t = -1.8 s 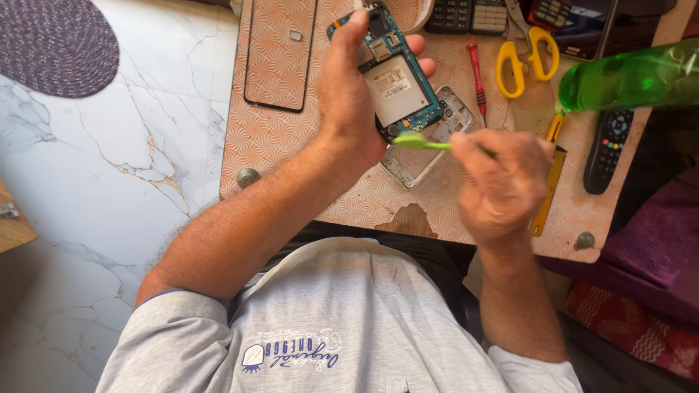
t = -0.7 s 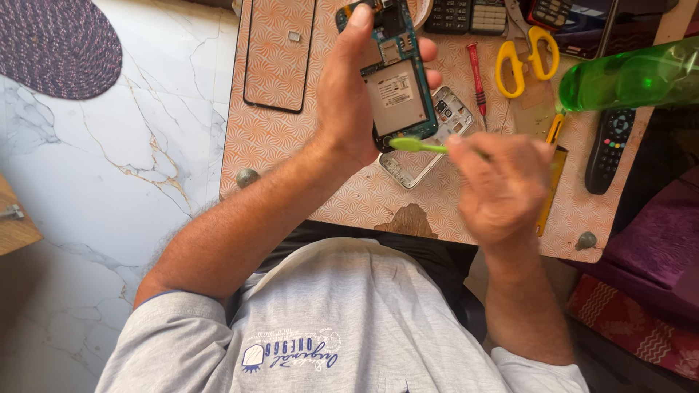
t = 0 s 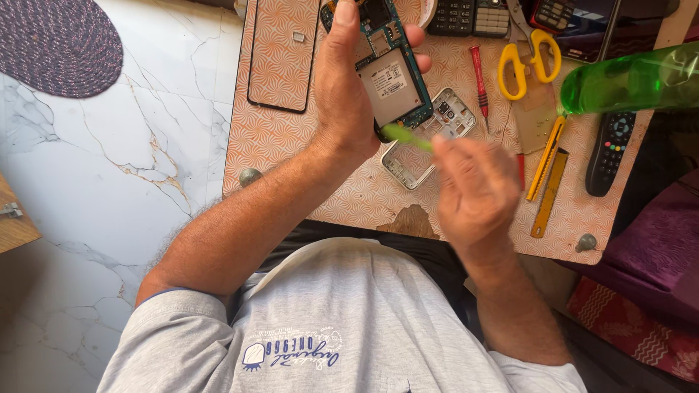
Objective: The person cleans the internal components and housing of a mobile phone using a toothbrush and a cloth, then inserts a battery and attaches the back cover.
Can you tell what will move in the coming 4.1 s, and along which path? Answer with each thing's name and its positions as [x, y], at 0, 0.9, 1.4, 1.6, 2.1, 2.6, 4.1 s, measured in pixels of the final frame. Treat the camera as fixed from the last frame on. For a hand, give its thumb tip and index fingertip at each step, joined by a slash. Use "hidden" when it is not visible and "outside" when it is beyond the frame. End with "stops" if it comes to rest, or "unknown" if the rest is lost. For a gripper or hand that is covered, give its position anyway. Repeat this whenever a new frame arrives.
opened phone with exposed circuit board: [384, 68] [423, 80] [403, 144] [383, 156] [404, 139] [410, 136] [399, 132]
green toothbrush: [433, 147] [524, 109] [491, 108] [461, 130] [455, 121] [475, 129] [500, 132]
left hand: [340, 5]/[387, 18] [314, 18]/[386, 9] [367, 183]/[413, 173] [382, 199]/[402, 198] [412, 175]/[414, 163] [418, 175]/[416, 162] [423, 159]/[434, 147]
right hand: [433, 156]/[436, 137] [471, 124]/[466, 111] [439, 150]/[438, 145] [425, 161]/[437, 159] [455, 134]/[460, 108] [469, 130]/[478, 112] [499, 142]/[511, 120]

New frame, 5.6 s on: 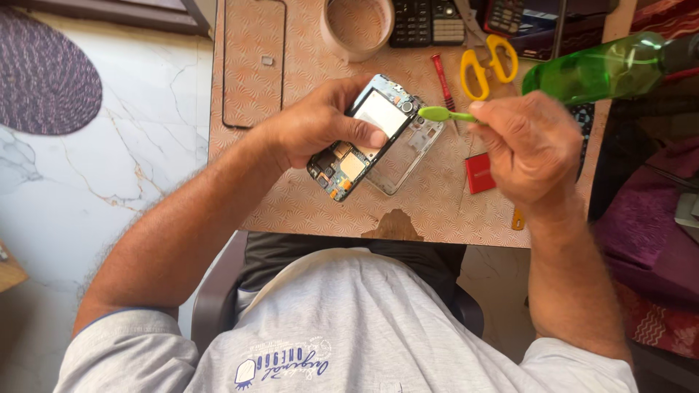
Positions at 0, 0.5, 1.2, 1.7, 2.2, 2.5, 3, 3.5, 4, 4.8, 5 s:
opened phone with exposed circuit board: [363, 139] [359, 145] [359, 148] [361, 150] [362, 151] [360, 152] [360, 152] [357, 153] [358, 153] [363, 144] [364, 143]
green toothbrush: [470, 118] [477, 111] [433, 146] [432, 143] [436, 151] [432, 150] [424, 157] [478, 144] [463, 145] [412, 159] [426, 148]
left hand: [383, 141]/[398, 106] [383, 135]/[402, 110] [384, 139]/[410, 107] [388, 148]/[411, 113] [390, 152]/[411, 119] [391, 150]/[409, 113] [391, 151]/[412, 117] [378, 158]/[416, 123] [379, 158]/[416, 123] [384, 138]/[405, 111] [386, 137]/[405, 114]
right hand: [464, 121]/[474, 107] [470, 110]/[479, 101] [454, 134]/[439, 136] [456, 138]/[444, 138] [459, 139]/[441, 142] [454, 139]/[436, 142] [447, 146]/[428, 148] [481, 146]/[480, 133] [479, 141]/[463, 134] [435, 153]/[417, 150] [437, 151]/[415, 148]

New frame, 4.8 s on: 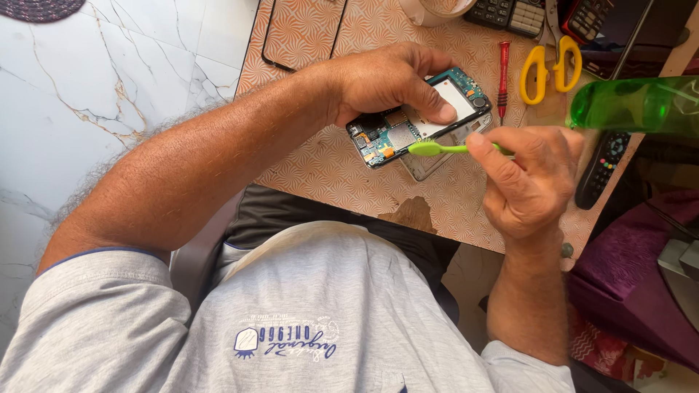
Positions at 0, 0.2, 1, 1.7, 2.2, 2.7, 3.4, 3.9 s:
opened phone with exposed circuit board: [418, 118] [420, 117] [423, 114] [427, 107] [427, 108] [421, 109] [428, 108] [429, 80]
green toothbrush: [470, 148] [491, 140] [443, 160] [467, 148] [486, 137] [537, 112] [538, 108] [489, 141]
left hand: [452, 117]/[471, 94] [454, 117]/[471, 98] [457, 110]/[473, 89] [458, 98]/[472, 75] [460, 99]/[474, 77] [456, 106]/[474, 81] [460, 100]/[480, 78] [440, 36]/[478, 42]
right hand: [496, 148]/[480, 140] [499, 146]/[481, 137] [467, 155]/[449, 153] [478, 147]/[462, 142] [494, 129]/[478, 127] [527, 114]/[530, 109] [532, 107]/[539, 102] [484, 144]/[493, 137]

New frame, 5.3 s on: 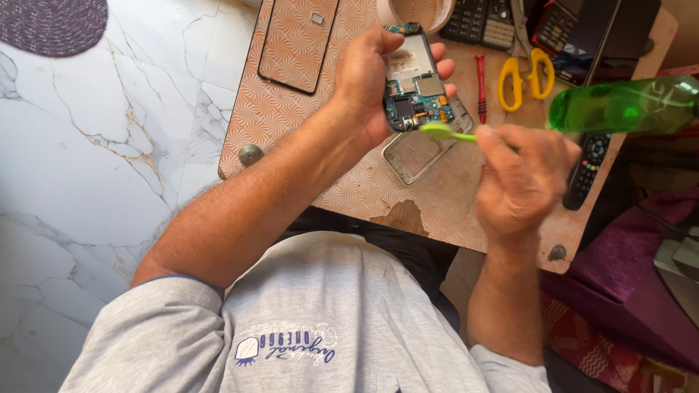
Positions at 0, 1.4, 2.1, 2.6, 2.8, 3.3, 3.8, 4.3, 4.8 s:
opened phone with exposed circuit board: [415, 79] [417, 106] [420, 131] [417, 131] [417, 132] [410, 135] [405, 139] [380, 133] [355, 93]
green toothbrush: [475, 138] [463, 167] [489, 149] [520, 128] [479, 156] [432, 181] [482, 144] [521, 112] [503, 144]
left hand: [393, 36]/[423, 39] [433, 75]/[448, 76] [440, 118]/[453, 117] [439, 122]/[453, 111] [438, 123]/[453, 113] [433, 125]/[450, 113] [424, 130]/[439, 117] [403, 138]/[420, 115] [359, 83]/[361, 46]
right hand: [481, 135]/[469, 128] [475, 163]/[465, 160] [499, 147]/[487, 144] [516, 126]/[519, 132] [513, 162]/[485, 153] [458, 179]/[438, 173] [506, 137]/[491, 136] [526, 117]/[528, 114] [502, 156]/[511, 141]

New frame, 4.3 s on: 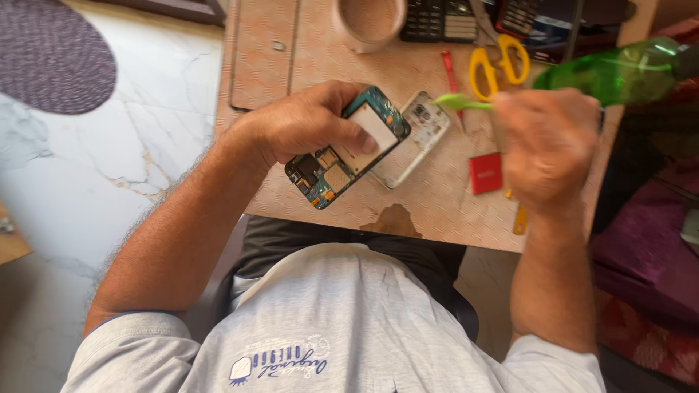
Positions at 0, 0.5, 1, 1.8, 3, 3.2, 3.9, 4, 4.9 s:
opened phone with exposed circuit board: [348, 147] [331, 111] [313, 101] stops
green toothbrush: [491, 106] [484, 139] [498, 148] [480, 155] [465, 127] [474, 134] [432, 147] [427, 152] [401, 186]
white phone housing frame: [411, 140] [411, 140] [411, 140] [422, 148] [406, 168] [400, 166] [408, 175] [410, 167] [408, 113]
left hand: [374, 148]/[393, 124] [336, 101]/[333, 66] [387, 128]/[371, 83] [421, 146]/[430, 150] [410, 107]/[455, 162] [411, 111]/[454, 152] [423, 117]/[451, 175] [422, 115]/[452, 175] [390, 79]/[446, 91]
right hand: [499, 110]/[497, 108] [485, 151]/[490, 135] [491, 153]/[502, 139] [480, 166]/[487, 145] [499, 130]/[478, 125] [490, 131]/[480, 130] [446, 156]/[429, 141] [446, 162]/[429, 148] [409, 207]/[406, 179]

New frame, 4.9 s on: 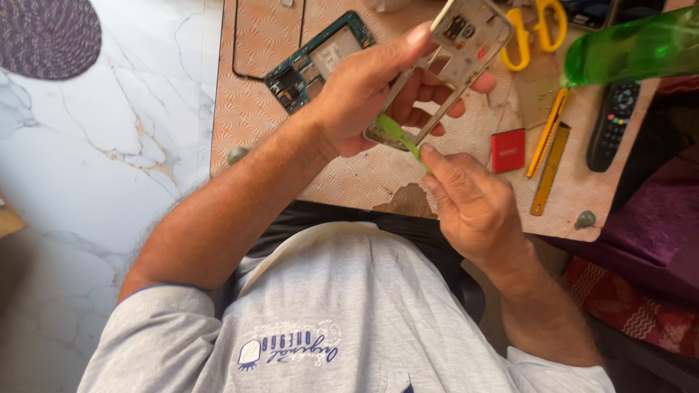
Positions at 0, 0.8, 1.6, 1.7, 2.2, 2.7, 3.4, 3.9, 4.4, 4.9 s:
green toothbrush: [421, 156] [483, 139] [522, 120] [509, 128] [560, 101] [530, 93] [542, 120] [514, 127] [482, 109] [483, 114]
white phone housing frame: [439, 72] [444, 71] [434, 70] [434, 80] [431, 96] [427, 115] [417, 103] [392, 95] outside [306, 20]
left hand: [419, 30]/[480, 47] [428, 28]/[481, 49] [423, 22]/[474, 56] [433, 24]/[475, 65] [431, 41]/[476, 80] [427, 55]/[475, 94] [417, 45]/[459, 85] [388, 75]/[421, 70] outside [283, 17]/outside
right hand: [428, 180]/[428, 149] [513, 153]/[482, 132] [540, 124]/[515, 114] [533, 123]/[510, 114] [590, 109]/[565, 96] [539, 107]/[533, 79] [544, 145]/[554, 119] [506, 146]/[521, 121] [458, 123]/[477, 101] [380, 55]/[380, 33]

